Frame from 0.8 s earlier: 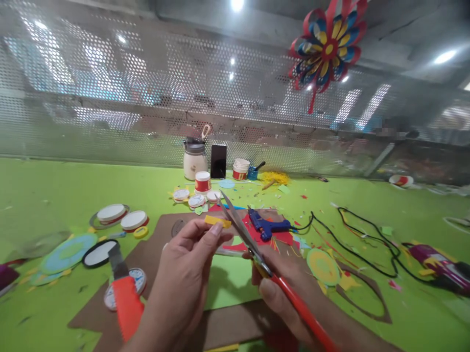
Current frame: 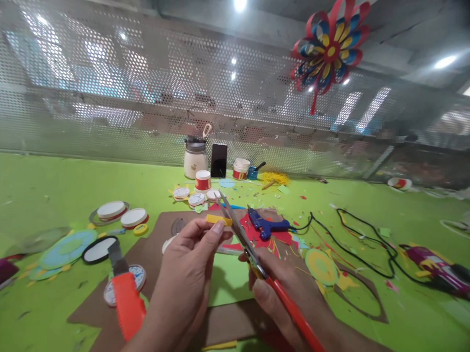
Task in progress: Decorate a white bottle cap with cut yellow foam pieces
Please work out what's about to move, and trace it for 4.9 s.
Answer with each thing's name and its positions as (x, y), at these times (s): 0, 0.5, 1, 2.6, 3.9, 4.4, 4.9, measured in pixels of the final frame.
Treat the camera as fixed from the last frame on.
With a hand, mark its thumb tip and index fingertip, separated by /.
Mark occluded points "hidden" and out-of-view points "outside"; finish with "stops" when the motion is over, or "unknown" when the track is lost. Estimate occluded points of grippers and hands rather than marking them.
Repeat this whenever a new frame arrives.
scissors with red and yellow handles: (257, 267) (257, 267) (257, 268) (265, 249) (277, 233) (274, 272) (274, 281)
small yellow foam strip: (219, 220) (219, 221) (219, 221) (224, 223) (248, 239) (197, 201) (210, 206)
left hand: (227, 224)/(223, 228) (227, 224)/(222, 230) (228, 225)/(222, 228) (231, 227)/(227, 231) (255, 242)/(249, 251) (204, 202)/(200, 209) (218, 208)/(216, 213)
right hand: (246, 285)/(243, 277) (246, 283)/(242, 276) (249, 281)/(242, 280) (257, 256)/(250, 248) (257, 248)/(257, 229) (276, 291)/(262, 280) (264, 306)/(252, 273)

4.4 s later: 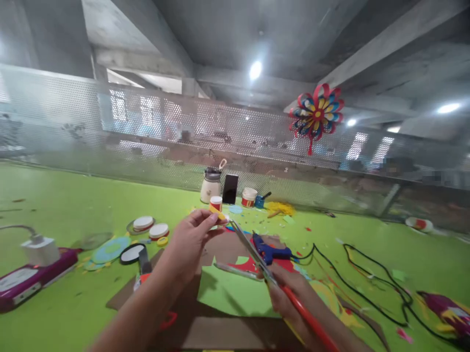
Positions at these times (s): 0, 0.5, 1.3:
scissors with red and yellow handles: (269, 276) (269, 285) (272, 297)
small yellow foam strip: (218, 213) (225, 219) (227, 225)
left hand: (223, 213)/(219, 219) (230, 220)/(229, 224) (232, 227)/(229, 233)
right hand: (268, 286)/(260, 285) (259, 300)/(253, 280) (269, 287)/(258, 265)

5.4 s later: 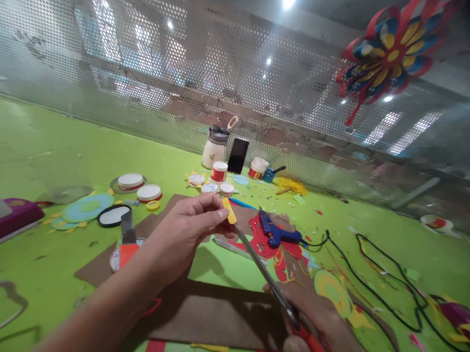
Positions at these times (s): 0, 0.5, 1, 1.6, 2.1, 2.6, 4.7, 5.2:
scissors with red and yellow handles: hidden hidden (290, 315) (290, 313) (289, 313) (290, 315) (287, 303) (287, 304)

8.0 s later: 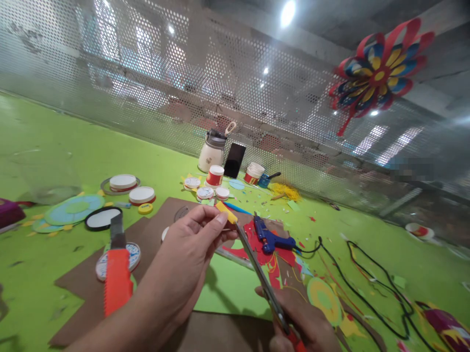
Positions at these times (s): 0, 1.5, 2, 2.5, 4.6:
scissors with red and yellow handles: (281, 316) hidden (281, 317) (281, 317) (285, 324)
left hand: (237, 216)/(229, 221) (235, 217)/(230, 223) (235, 218)/(229, 224) (228, 210)/(223, 219) (233, 221)/(224, 229)

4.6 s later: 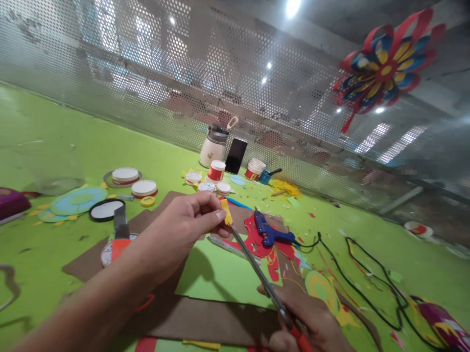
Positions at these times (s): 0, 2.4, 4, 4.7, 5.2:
scissors with red and yellow handles: (283, 312) (279, 303) hidden hidden hidden
right hand: (268, 289)/(258, 261) (261, 296)/(257, 269) unknown

